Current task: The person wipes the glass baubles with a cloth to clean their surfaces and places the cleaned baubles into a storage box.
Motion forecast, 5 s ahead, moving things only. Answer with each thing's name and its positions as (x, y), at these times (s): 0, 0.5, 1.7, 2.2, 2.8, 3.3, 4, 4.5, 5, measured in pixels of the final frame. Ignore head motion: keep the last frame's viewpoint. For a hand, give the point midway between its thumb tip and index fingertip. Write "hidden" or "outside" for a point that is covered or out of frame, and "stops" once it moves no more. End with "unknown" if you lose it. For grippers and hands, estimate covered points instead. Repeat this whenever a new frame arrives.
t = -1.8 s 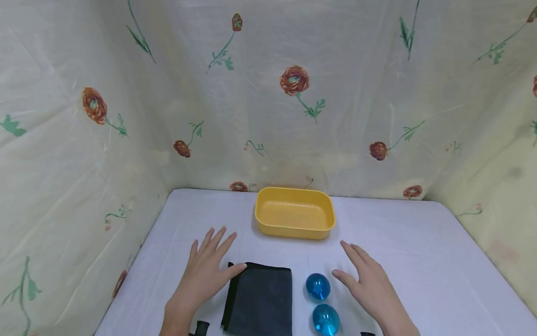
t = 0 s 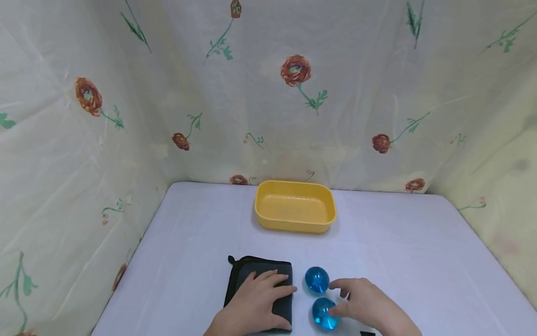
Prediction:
dark gray cleaning cloth: (259, 293) (259, 293) (258, 287) (258, 287) (258, 283) (260, 279) (257, 285) (257, 278) (263, 280)
blue glass ball: (325, 314) (325, 314) (325, 312) (326, 312) (328, 306) (328, 298) (321, 287) (314, 278) (304, 274)
left hand: (304, 298) (304, 304) (297, 305) (298, 308) (294, 301) (289, 284) (281, 256) (278, 246) (281, 247)
right hand: (333, 292) (327, 300) (321, 307) (323, 307) (325, 301) (323, 292) (318, 278) (311, 268) (304, 265)

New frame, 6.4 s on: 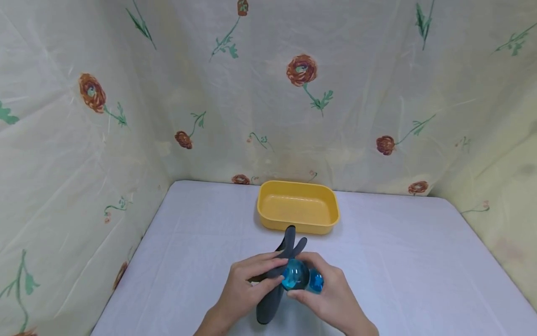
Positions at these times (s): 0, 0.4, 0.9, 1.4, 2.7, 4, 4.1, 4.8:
dark gray cleaning cloth: (276, 276) (283, 265) (288, 258) (286, 261) (277, 287) (285, 261) stops
left hand: (295, 260) (295, 263) (298, 270) (296, 266) (292, 254) (297, 269) (297, 271) (295, 267)

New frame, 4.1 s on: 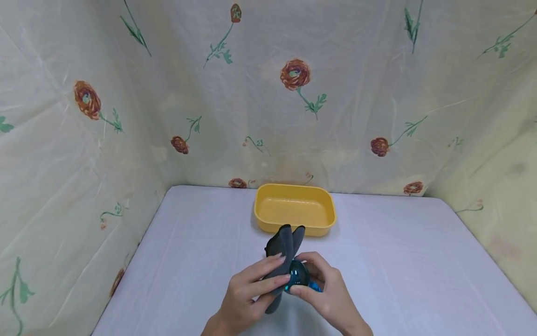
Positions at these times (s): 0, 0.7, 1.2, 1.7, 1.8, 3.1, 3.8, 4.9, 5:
dark gray cleaning cloth: (281, 263) (280, 266) (278, 278) (274, 285) (274, 286) (282, 257) (282, 259) (277, 284) (277, 284)
left hand: (293, 273) (292, 269) (291, 264) (290, 259) (290, 258) (295, 275) (295, 273) (290, 259) (290, 259)

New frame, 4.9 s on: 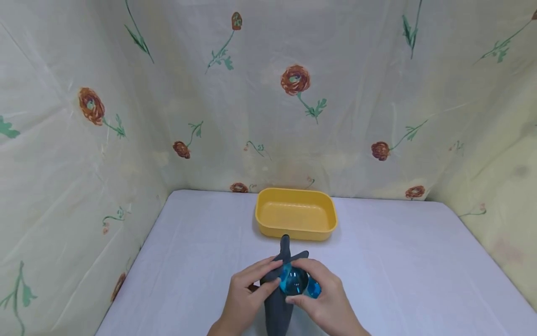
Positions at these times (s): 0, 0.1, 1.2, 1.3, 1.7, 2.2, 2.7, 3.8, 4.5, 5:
dark gray cleaning cloth: (278, 288) (278, 288) (283, 263) (283, 261) (284, 261) (282, 271) (277, 284) (279, 282) (283, 269) (283, 270)
left hand: (291, 263) (291, 263) (298, 281) (298, 283) (298, 282) (293, 273) (291, 268) (292, 270) (297, 280) (296, 279)

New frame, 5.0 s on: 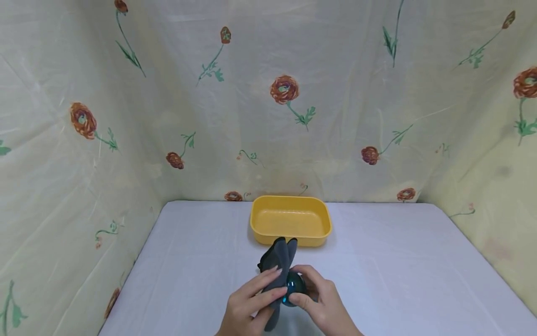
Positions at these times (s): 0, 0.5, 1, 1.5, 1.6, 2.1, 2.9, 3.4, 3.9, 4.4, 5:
dark gray cleaning cloth: (278, 276) (276, 283) (274, 288) (274, 288) (275, 286) (277, 278) (279, 276) (277, 280) (275, 285) (275, 284) (278, 279)
left hand: (291, 285) (288, 277) (286, 273) (287, 274) (287, 276) (292, 283) (291, 287) (288, 278) (287, 274) (287, 277) (289, 283)
right hand: (298, 269) (294, 273) (291, 277) (291, 277) (292, 275) (296, 270) (298, 270) (293, 273) (292, 279) (293, 277) (297, 270)

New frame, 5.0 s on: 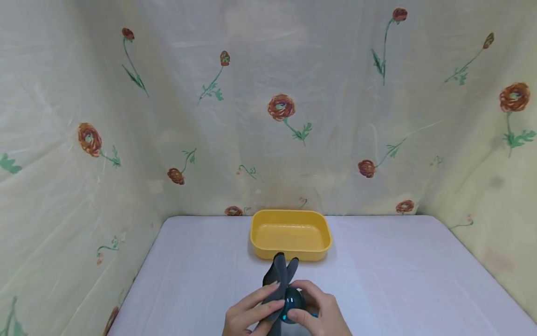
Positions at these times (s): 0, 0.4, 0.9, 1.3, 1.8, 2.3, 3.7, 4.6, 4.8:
left hand: (288, 296) (288, 297) (287, 292) (287, 288) (287, 287) (288, 293) (287, 292) (285, 285) (285, 287)
right hand: (297, 283) (297, 283) (295, 285) (292, 288) (291, 293) (292, 290) (293, 286) (290, 292) (290, 291)

